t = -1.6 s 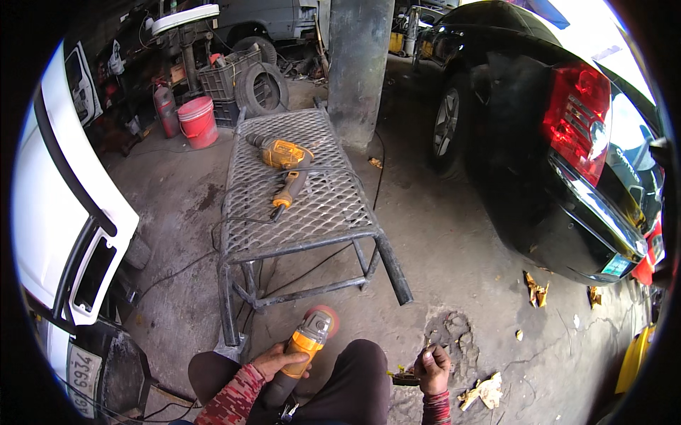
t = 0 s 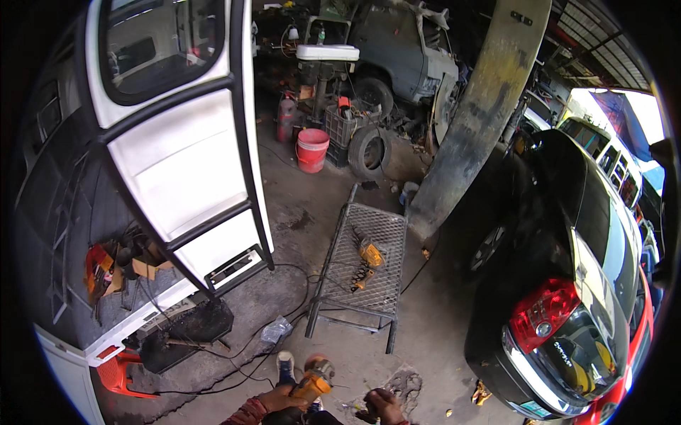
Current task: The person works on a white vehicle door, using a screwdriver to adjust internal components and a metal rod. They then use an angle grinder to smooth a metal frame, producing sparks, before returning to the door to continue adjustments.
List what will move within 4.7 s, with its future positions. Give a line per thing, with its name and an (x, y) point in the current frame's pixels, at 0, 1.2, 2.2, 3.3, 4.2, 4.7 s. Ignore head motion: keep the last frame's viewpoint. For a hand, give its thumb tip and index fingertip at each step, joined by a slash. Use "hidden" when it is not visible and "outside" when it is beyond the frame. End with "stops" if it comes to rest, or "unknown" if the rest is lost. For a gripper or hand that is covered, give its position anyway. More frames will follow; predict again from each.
orange angle grinder: (312, 386) (166, 422) (104, 378) (88, 319) (79, 328) (79, 328)
door latch mechanism with brass rod and yellow clips: (368, 412) hidden hidden (183, 420) (106, 417) hidden
left hand: (307, 401)/(304, 392) outside/(186, 424) (117, 388)/(121, 383) (97, 321)/(90, 314) outside unknown
right hand: (369, 393)/(365, 397) (361, 415)/(361, 421) (314, 381)/(316, 386) (186, 407)/(188, 415) (93, 405)/(100, 410) unknown

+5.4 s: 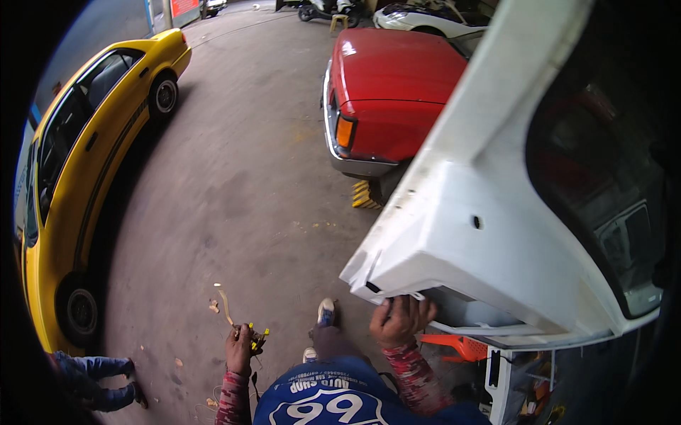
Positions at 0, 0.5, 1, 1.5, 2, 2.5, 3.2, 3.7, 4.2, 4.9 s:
door latch mechanism with brass rod and yellow clips: (253, 340) (289, 246) (354, 173) (382, 135) (413, 138) (424, 131) (452, 121) (474, 141) (470, 123) (457, 135)
white van door with window: (521, 218) (540, 200) (556, 205) (554, 201) (553, 201) (557, 203) (551, 189) stops
left hand: (245, 326)/(252, 331) (289, 233)/(289, 233) (353, 169)/(356, 170) (384, 129)/(385, 137) (413, 114)/(420, 137) (422, 118)/(421, 133) (447, 108)/(443, 125) (472, 123)/(474, 140) (467, 118)/(465, 135) (453, 124)/(448, 140)
right hand: (386, 299)/(393, 292) (442, 190)/(443, 191) (471, 156)/(471, 157) (482, 140)/(483, 139) (486, 138)/(485, 134) (488, 141)/(489, 140) (499, 143)/(501, 142) (468, 146)/(478, 143) (501, 120)/(499, 117) (460, 135)/(468, 131)

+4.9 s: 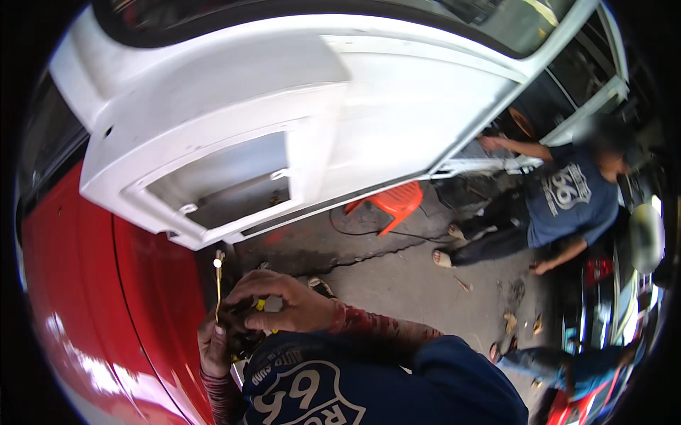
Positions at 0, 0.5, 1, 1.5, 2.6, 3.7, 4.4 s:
door latch mechanism with brass rod and yellow clips: (243, 321) (301, 299) (325, 314) (302, 371) (302, 372) (367, 306) (355, 296)
left hand: (217, 326)/(242, 322) (285, 295)/(300, 300) (306, 310)/(318, 302) (304, 373)/(294, 337) (320, 392)/(301, 347) (272, 204)/(272, 192) (284, 207)/(284, 192)
right hand: (251, 325)/(233, 303) (324, 282)/(318, 257) (336, 288)/(328, 275) (293, 360)/(288, 355) (314, 351)/(307, 350) (385, 294)/(383, 296) (373, 290)/(372, 288)

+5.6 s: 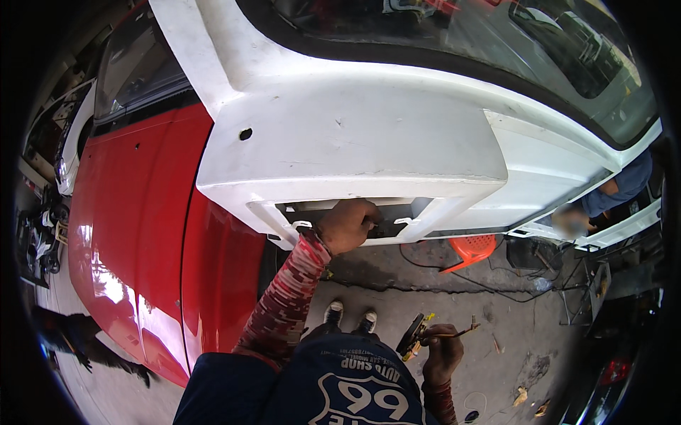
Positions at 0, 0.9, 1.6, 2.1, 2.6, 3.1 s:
door latch mechanism with brass rod and yellow clips: (413, 337) (406, 336) (287, 377) (228, 391) (277, 355) (311, 330)
left hand: (369, 225)/(376, 221) (396, 335)/(412, 325) (259, 387)/(248, 379) (212, 389)/(205, 383) (240, 338)/(251, 334) (311, 339)/(299, 300)
right hand: (433, 334)/(429, 332) (417, 332)/(415, 316) (280, 341)/(281, 322) (231, 372)/(227, 361) (301, 334)/(290, 323) (337, 305)/(316, 297)

